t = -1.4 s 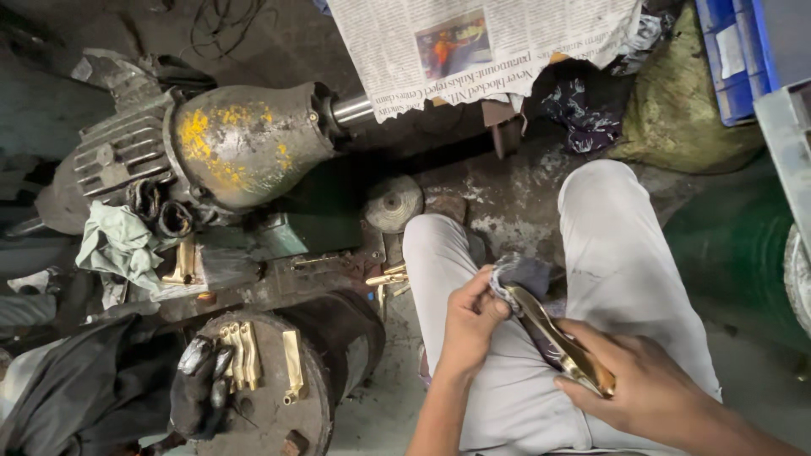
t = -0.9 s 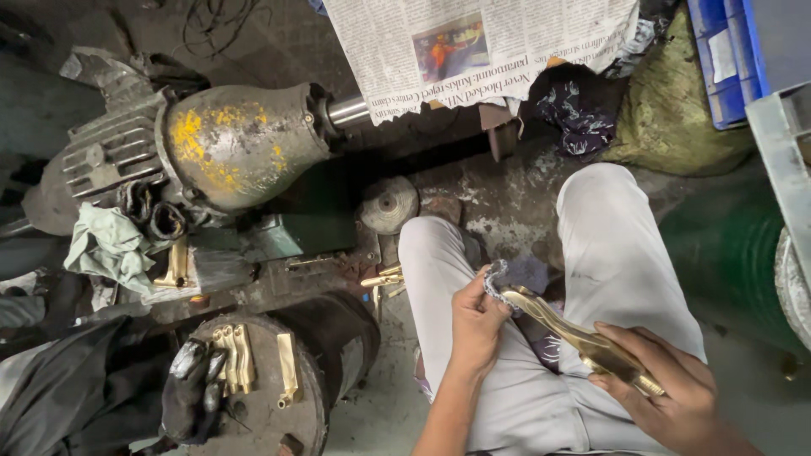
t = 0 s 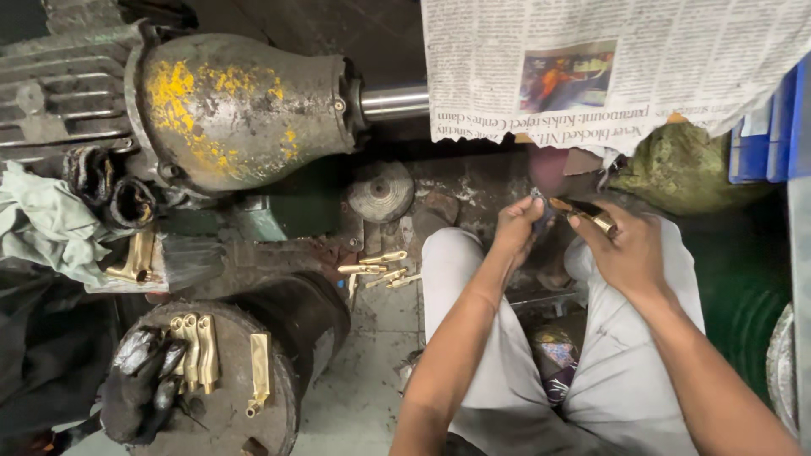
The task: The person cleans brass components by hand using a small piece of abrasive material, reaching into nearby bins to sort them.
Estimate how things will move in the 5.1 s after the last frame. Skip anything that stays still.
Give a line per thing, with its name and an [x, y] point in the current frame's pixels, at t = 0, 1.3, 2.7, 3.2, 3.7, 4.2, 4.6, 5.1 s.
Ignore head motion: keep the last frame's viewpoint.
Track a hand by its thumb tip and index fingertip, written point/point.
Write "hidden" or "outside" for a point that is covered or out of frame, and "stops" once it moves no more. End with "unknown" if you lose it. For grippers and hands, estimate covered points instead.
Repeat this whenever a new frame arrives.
polished brass handle: [587, 214] outside [570, 207] [627, 328] outside [573, 207] [572, 210] [583, 233]
folded blue-grey abrasive cloth: [541, 210] [569, 364] [523, 203] [547, 283] [584, 371] [523, 200] [527, 203] [531, 229]
left hand: [542, 202]/[551, 202] [554, 389]/[561, 369] [525, 196]/[532, 193] [546, 294]/[552, 276] [572, 391]/[575, 370] [524, 195]/[533, 194] [528, 198]/[536, 197] [531, 216]/[539, 214]
right hand: [574, 220]/[583, 202] outside/[677, 450] [587, 215]/[586, 202] [650, 358]/[656, 329] outside/[700, 445] [587, 216]/[586, 206] [584, 217]/[585, 206] [607, 243]/[601, 234]

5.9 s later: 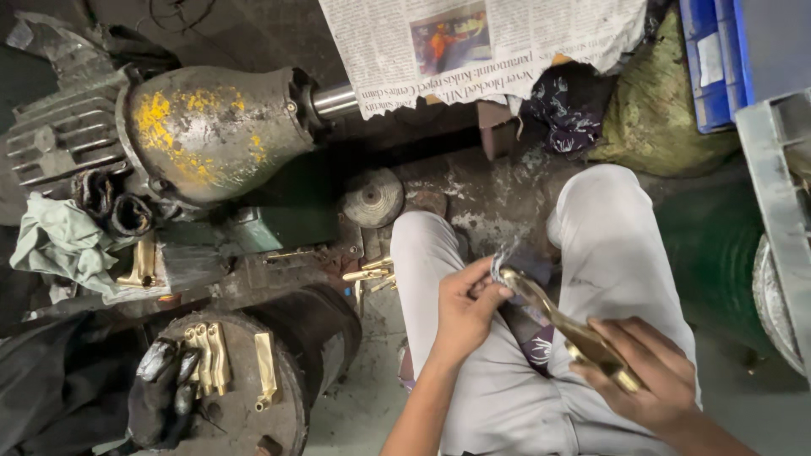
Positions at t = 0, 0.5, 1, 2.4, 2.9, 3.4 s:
polished brass handle: [570, 329] [509, 163] [501, 163] [736, 329] outside outside
folded blue-grey abrasive cloth: [520, 270] [497, 176] [494, 180] [514, 271] [478, 232] [482, 230]
left hand: [508, 282]/[511, 257] [495, 165]/[504, 163] [495, 170]/[504, 168] [508, 271]/[509, 263] [475, 230]/[477, 225] [481, 229]/[483, 222]
right hand: [570, 354]/[592, 327] [500, 173]/[510, 159] [493, 169]/[502, 158] [778, 370]/[744, 346] outside outside

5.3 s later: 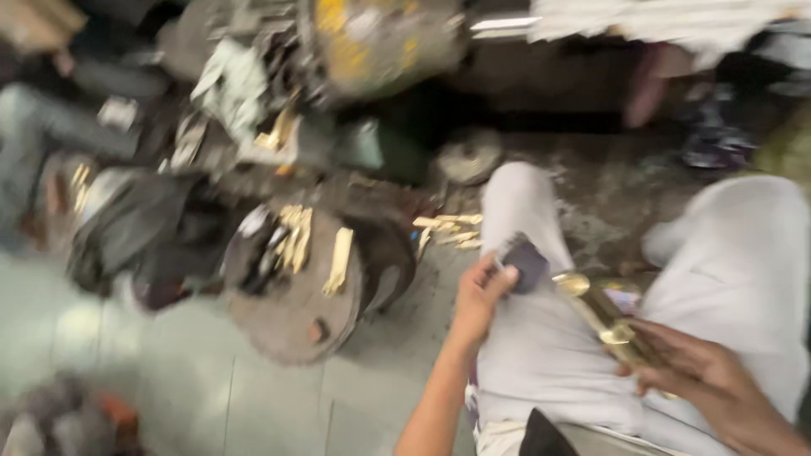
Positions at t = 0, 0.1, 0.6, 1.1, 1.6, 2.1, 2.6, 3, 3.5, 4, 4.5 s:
polished brass handle: [608, 327] [625, 318] [689, 308] [760, 296] [756, 297] [798, 292] [751, 297] [708, 331] [678, 350] [675, 349] [663, 213]
folded blue-grey abrasive cloth: [523, 263] [474, 258] hidden hidden hidden hidden hidden [451, 256] [653, 281] [650, 271] [608, 176]
small brown polishing compound block: [318, 332] [318, 332] [318, 325] [429, 256] [648, 166] [323, 269] [316, 299] [311, 319] stops
left hand: [512, 275]/[507, 257] [467, 271]/[469, 260] [327, 317]/[308, 340] [437, 272]/[422, 257] [656, 178]/[657, 176] [361, 240]/[355, 236] unknown
right hand: [645, 371]/[631, 332] [658, 361]/[645, 322] unknown

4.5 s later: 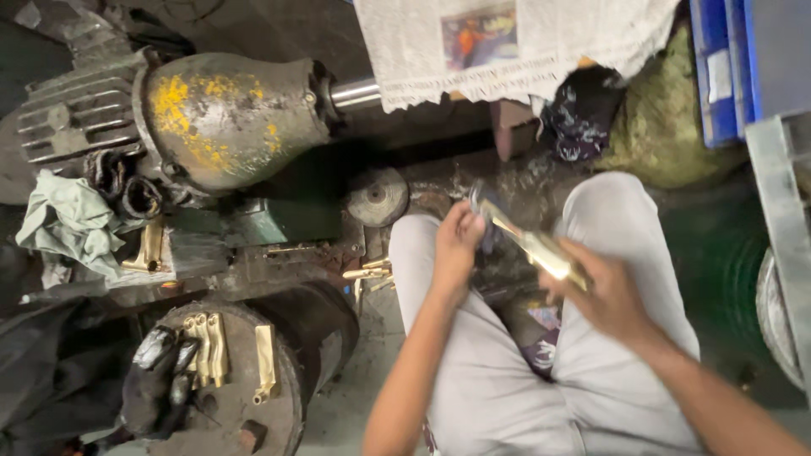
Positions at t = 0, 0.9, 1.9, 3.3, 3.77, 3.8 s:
polished brass handle: [535, 246] [514, 167] [573, 337] [510, 168] [507, 216] [504, 222]
folded blue-grey abrasive cloth: [484, 210] [488, 165] [525, 268] [498, 169] [458, 173] [455, 176]
left hand: [483, 220]/[483, 206] [487, 161]/[489, 160] [523, 286]/[519, 265] [500, 165]/[503, 160] [460, 192]/[458, 176] [461, 203]/[457, 185]
right hand: [549, 278]/[548, 246] [519, 185]/[517, 185] [575, 396]/[587, 332] [513, 179]/[514, 184] [523, 258]/[512, 229] [529, 272]/[517, 238]

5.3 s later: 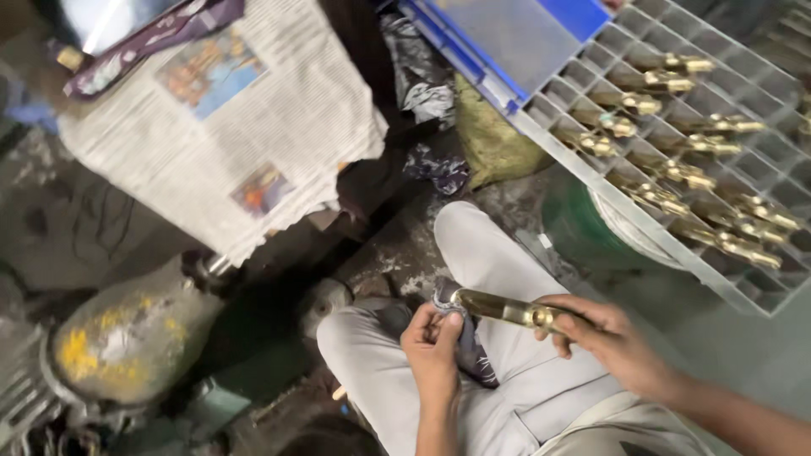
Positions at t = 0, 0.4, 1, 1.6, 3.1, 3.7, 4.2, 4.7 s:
polished brass handle: [520, 312] [550, 318] [494, 378] [404, 286] [380, 291] [474, 364] [419, 287] [377, 244]
folded blue-grey abrasive cloth: [450, 299] [485, 298] [450, 333] [389, 279] [364, 288] [431, 343] [397, 282] [383, 241]
left hand: [457, 312]/[455, 309] [488, 307]/[484, 296] [445, 348]/[450, 334] [388, 280]/[391, 269] [364, 290]/[363, 277] [435, 355]/[430, 335] [396, 282]/[398, 272] [385, 242]/[385, 236]
right hand: [561, 320]/[536, 311] [587, 342]/[578, 301] [523, 441]/[495, 384] [418, 309]/[411, 299] [396, 306]/[400, 306] [511, 422]/[479, 356] [433, 311]/[433, 301] [378, 253]/[383, 256]

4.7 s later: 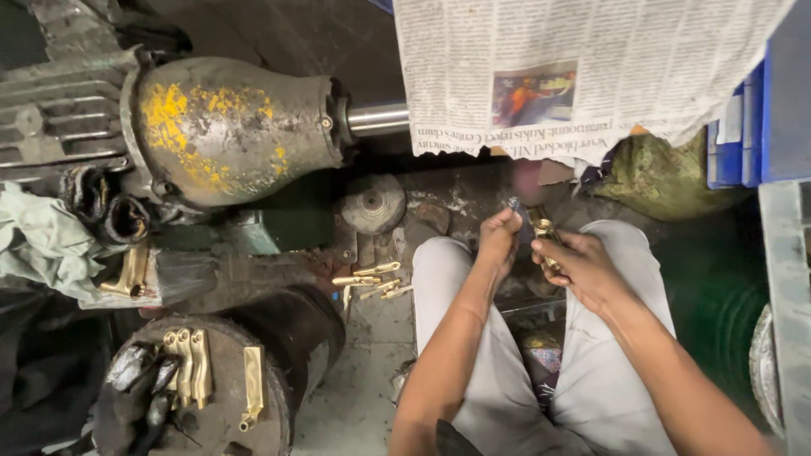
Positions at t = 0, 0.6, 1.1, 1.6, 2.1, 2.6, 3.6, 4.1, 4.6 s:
polished brass handle: [545, 236] [544, 240] [575, 420] [569, 385] [554, 262] outside outside outside hidden
folded blue-grey abrasive cloth: [518, 217] [516, 222] [535, 385] [531, 354] [504, 246] [477, 264] [475, 264] [464, 280] [511, 442]
left hand: [519, 218]/[526, 214] [515, 214]/[524, 212] [540, 401]/[547, 380] [534, 355]/[541, 342] [507, 231]/[513, 230] [485, 262]/[483, 252] [483, 262]/[480, 249] [472, 279]/[470, 265] [504, 440]/[519, 422]
right hand: [538, 246]/[537, 251] [539, 240]/[535, 246] outside/[571, 430] [570, 450]/[581, 380] [552, 269]/[547, 274] outside outside outside [708, 425]/[664, 388]

